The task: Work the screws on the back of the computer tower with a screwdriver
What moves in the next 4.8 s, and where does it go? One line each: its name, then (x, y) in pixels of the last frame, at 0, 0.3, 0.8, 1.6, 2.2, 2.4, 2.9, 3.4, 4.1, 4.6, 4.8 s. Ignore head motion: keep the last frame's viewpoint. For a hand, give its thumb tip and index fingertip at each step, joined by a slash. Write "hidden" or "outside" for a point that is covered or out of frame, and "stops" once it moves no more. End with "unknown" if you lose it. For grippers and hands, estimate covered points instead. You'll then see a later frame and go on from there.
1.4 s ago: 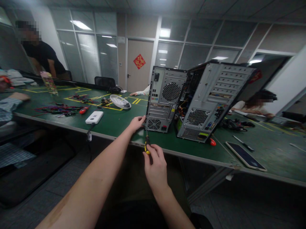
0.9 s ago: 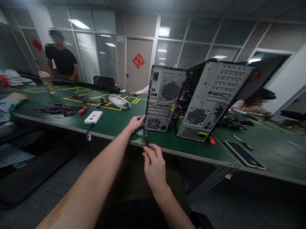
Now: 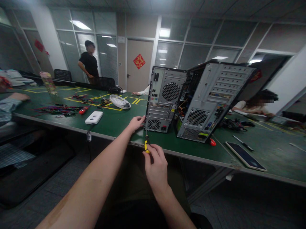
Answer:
right hand: (148, 152)/(144, 146) (149, 153)/(143, 147) (149, 152)/(144, 146) (144, 152)/(142, 148) (143, 151)/(141, 147) (144, 152)/(140, 147) (142, 153)/(137, 146) (144, 153)/(139, 146) (141, 152)/(140, 148) (143, 152)/(140, 145) (142, 151)/(141, 145)

